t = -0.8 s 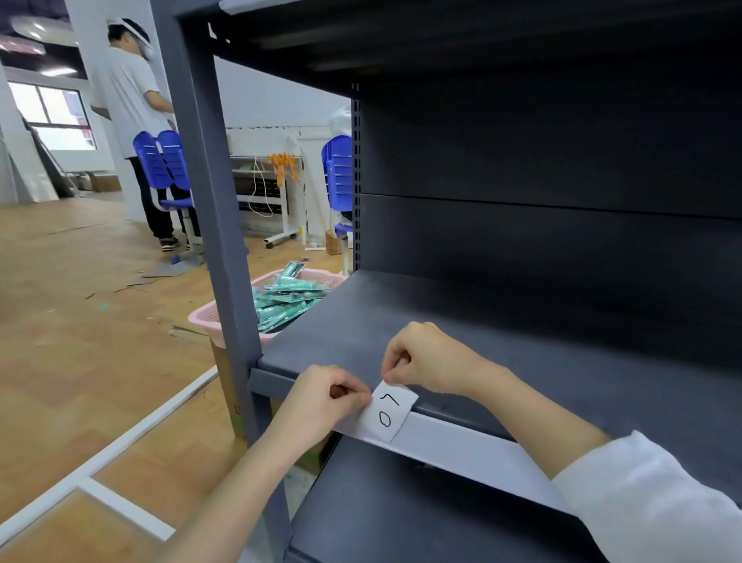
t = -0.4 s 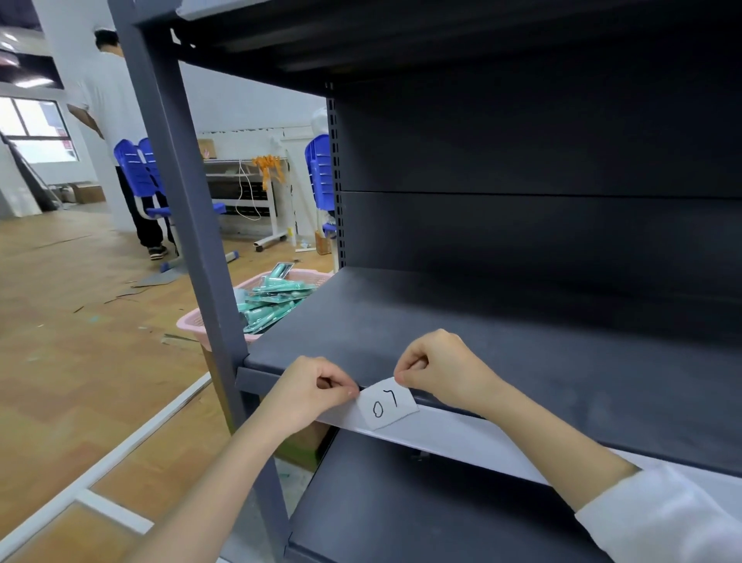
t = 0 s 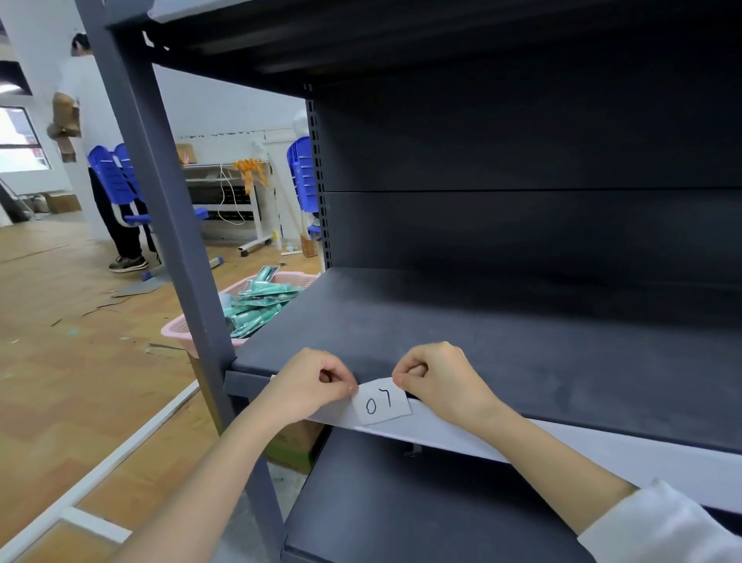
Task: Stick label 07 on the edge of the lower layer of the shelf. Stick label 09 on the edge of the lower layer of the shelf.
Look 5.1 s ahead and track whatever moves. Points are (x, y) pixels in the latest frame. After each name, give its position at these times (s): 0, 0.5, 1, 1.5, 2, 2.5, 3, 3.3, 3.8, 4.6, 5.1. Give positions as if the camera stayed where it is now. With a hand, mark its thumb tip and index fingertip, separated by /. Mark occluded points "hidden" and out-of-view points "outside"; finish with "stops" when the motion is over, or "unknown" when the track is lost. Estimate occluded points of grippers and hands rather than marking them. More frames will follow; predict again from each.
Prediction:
white paper label marked 07: (380, 400) (384, 404) (387, 409) (387, 410) (396, 412) hidden hidden hidden hidden hidden hidden
left hand: (357, 384)/(362, 389) (363, 377)/(369, 381) (371, 381)/(375, 385) (369, 378)/(373, 382) (514, 347)/(523, 340) outside outside outside outside outside outside
right hand: (402, 371)/(393, 381) (414, 379)/(410, 389) (417, 387)/(427, 387) (414, 392)/(421, 400) (587, 359)/(578, 345) outside outside outside outside outside outside

